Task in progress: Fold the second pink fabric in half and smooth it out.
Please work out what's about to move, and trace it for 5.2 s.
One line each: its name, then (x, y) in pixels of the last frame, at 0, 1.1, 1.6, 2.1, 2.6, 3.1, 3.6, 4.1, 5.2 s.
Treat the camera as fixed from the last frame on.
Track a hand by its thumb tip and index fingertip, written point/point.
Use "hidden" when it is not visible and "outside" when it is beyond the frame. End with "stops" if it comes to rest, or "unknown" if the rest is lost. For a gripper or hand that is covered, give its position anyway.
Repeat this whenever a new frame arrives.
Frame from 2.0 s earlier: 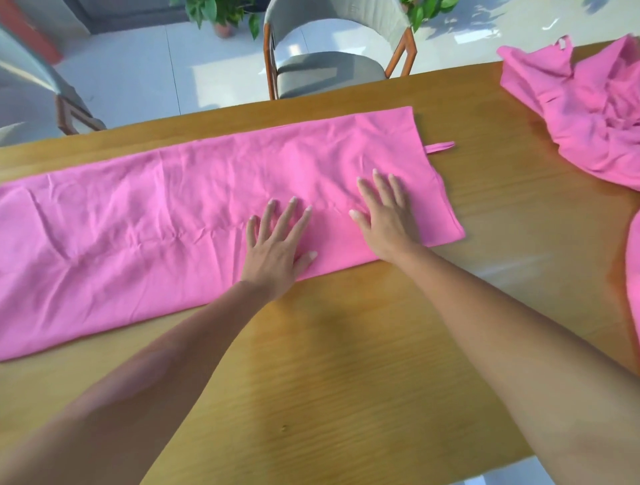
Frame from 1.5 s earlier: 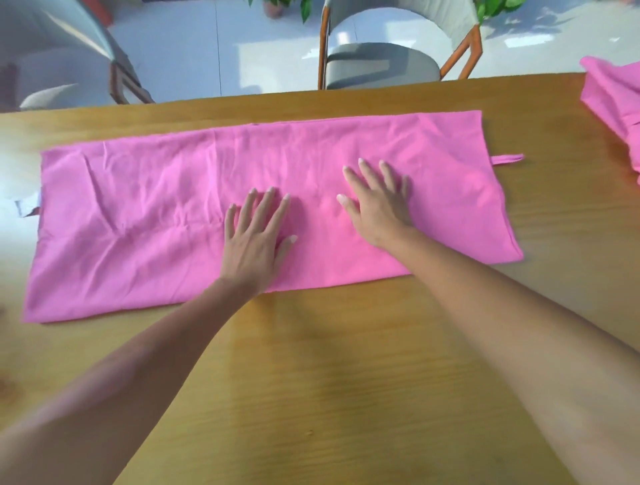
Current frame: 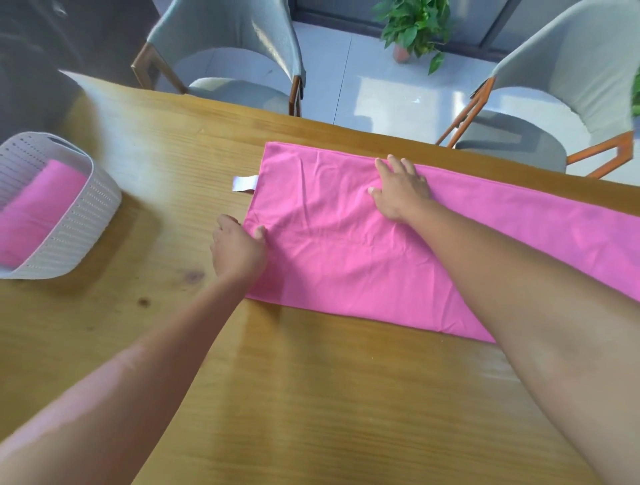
pink fabric towel with loop and white tag: (445, 252) (455, 256) (450, 255) (460, 242) (458, 254) (463, 232) (462, 227) (465, 223) (464, 256)
left hand: (259, 227)/(233, 226) (266, 282)/(260, 248) (363, 325)/(377, 304) (381, 300)/(397, 285) (417, 243)/(403, 250) (426, 182)/(412, 188) (414, 178)/(399, 168) (311, 250)/(326, 229) (281, 210)/(274, 202)
right hand: (371, 187)/(382, 157) (466, 346)/(456, 309) (507, 358)/(498, 331) (524, 319)/(524, 315) (526, 286)/(531, 293) (521, 208)/(527, 217) (507, 216)/(516, 209) (461, 270)/(455, 246) (385, 217)/(379, 206)

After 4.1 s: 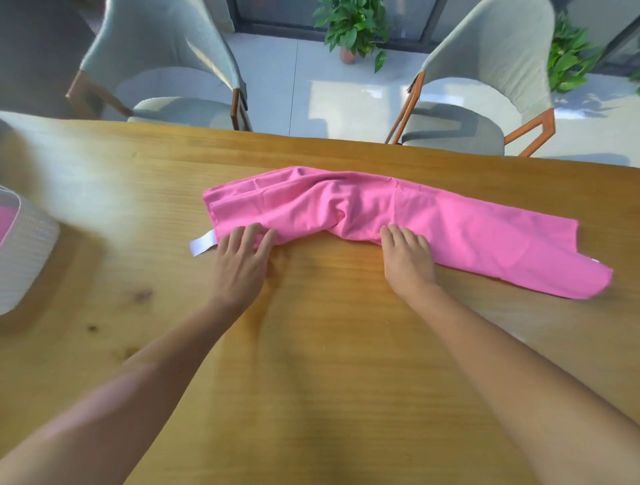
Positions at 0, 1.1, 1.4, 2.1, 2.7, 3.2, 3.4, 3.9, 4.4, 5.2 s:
pink fabric towel with loop and white tag: (392, 212) (392, 242) (388, 242) (381, 242) (392, 242) (416, 245) (436, 244) (445, 247) (429, 242) (397, 237)
left hand: (255, 256)/(266, 234) (220, 222)/(213, 214) (207, 209)/(205, 204) (262, 250)/(264, 219) (425, 253)/(412, 222) (515, 236)/(496, 225) (530, 245)/(504, 236) (553, 221)/(543, 224) (517, 234)/(523, 203) (359, 241)/(345, 204)
right hand: (397, 255)/(391, 234) (320, 216)/(314, 206) (298, 211)/(299, 207) (344, 252)/(356, 220) (498, 271)/(498, 241) (580, 252)/(589, 251) (597, 246)/(608, 246) (595, 240)/(592, 221) (538, 242)/(550, 212) (438, 280)/(443, 261)

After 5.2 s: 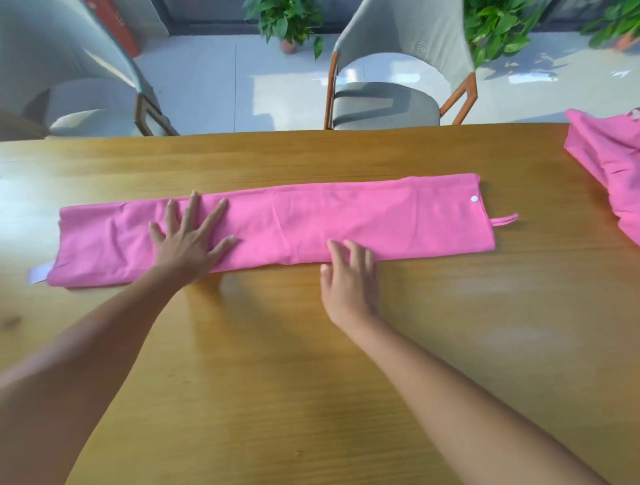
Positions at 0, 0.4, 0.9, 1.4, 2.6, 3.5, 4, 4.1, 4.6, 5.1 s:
pink fabric towel with loop and white tag: (278, 227) (276, 229) (253, 233) (220, 276) (230, 307) (250, 298) (265, 289) (270, 287) (284, 277) (299, 270)
left hand: (236, 237)/(223, 200) (165, 245)/(158, 216) (89, 249)/(80, 240) (64, 345)/(56, 341) (70, 400)/(73, 384) (83, 393)/(104, 382) (133, 354)/(129, 348) (134, 353)/(126, 352) (124, 354)/(142, 344) (152, 332)/(165, 328)
right hand: (323, 267)/(331, 246) (308, 250)/(330, 239) (111, 315)/(106, 285) (47, 411)/(113, 362) (111, 440)/(114, 424) (119, 449)/(131, 417) (163, 412)/(161, 401) (166, 419)/(155, 406) (160, 412)/(163, 397) (201, 386)/(190, 379)

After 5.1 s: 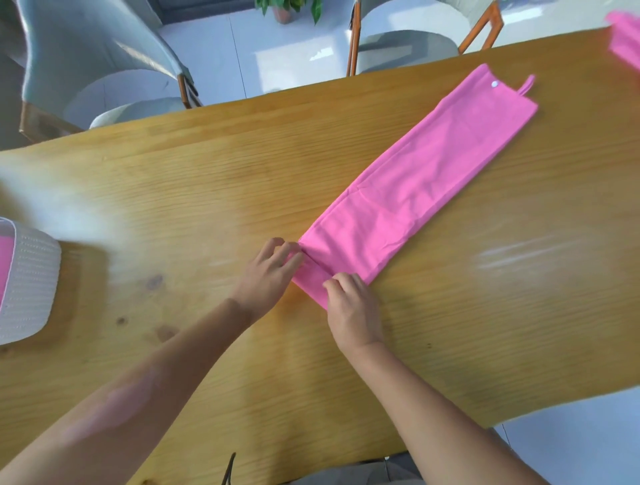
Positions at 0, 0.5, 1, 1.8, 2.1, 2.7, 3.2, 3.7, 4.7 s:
pink fabric towel with loop and white tag: (412, 184) (421, 185) (440, 226) (451, 221) (457, 210) (462, 193) (463, 188) (462, 186) (476, 195)
left hand: (284, 265)/(295, 260) (302, 277)/(317, 267) (378, 327)/(382, 314) (401, 329)/(399, 305) (415, 288)/(403, 270) (407, 280)/(418, 258) (429, 245)/(414, 234) (422, 266)/(427, 231) (461, 225)/(435, 206)
right hand: (339, 301)/(331, 295) (357, 309)/(352, 296) (437, 342)/(435, 327) (452, 344)/(459, 320) (464, 303)/(471, 294) (458, 289)/(471, 272) (472, 254)/(492, 232) (481, 232)/(487, 234) (487, 227)/(500, 217)

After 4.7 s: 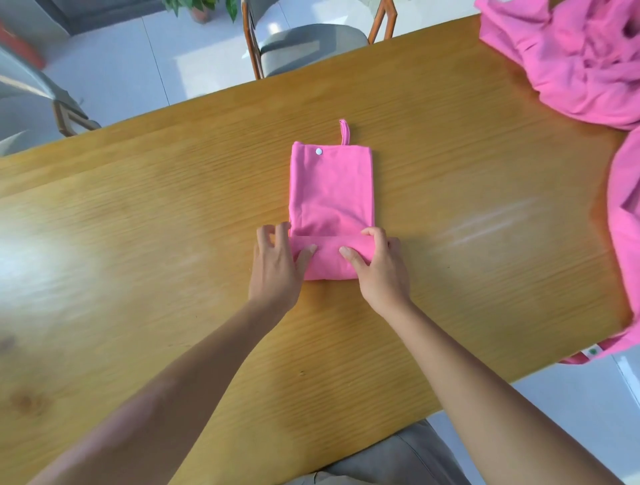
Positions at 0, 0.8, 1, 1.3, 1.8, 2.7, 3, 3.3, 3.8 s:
pink fabric towel with loop and white tag: (331, 214) (331, 239) (331, 242) (326, 239) (327, 222) (334, 190) (334, 194) (338, 203) (357, 202)
left hand: (315, 248)/(294, 228) (318, 293)/(314, 259) (320, 283)/(306, 253) (311, 254)/(283, 242) (304, 250)/(316, 217) (342, 193)/(329, 166) (343, 203)/(337, 175) (343, 224)/(348, 186) (351, 225)/(358, 178)
right hand: (343, 247)/(363, 231) (354, 293)/(358, 256) (352, 283)/(355, 247) (344, 255)/(359, 225) (348, 216)/(363, 203) (355, 152)/(369, 175) (346, 166)/(356, 167) (353, 158)/(351, 162) (368, 160)/(357, 153)

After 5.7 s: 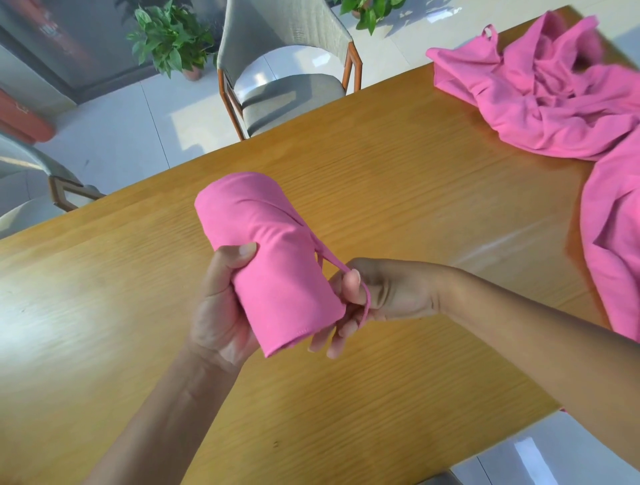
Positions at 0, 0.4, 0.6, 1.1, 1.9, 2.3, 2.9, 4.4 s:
pink fabric towel with loop and white tag: (270, 260) (276, 249) (278, 245) (303, 214) (277, 231) (258, 279) outside hidden

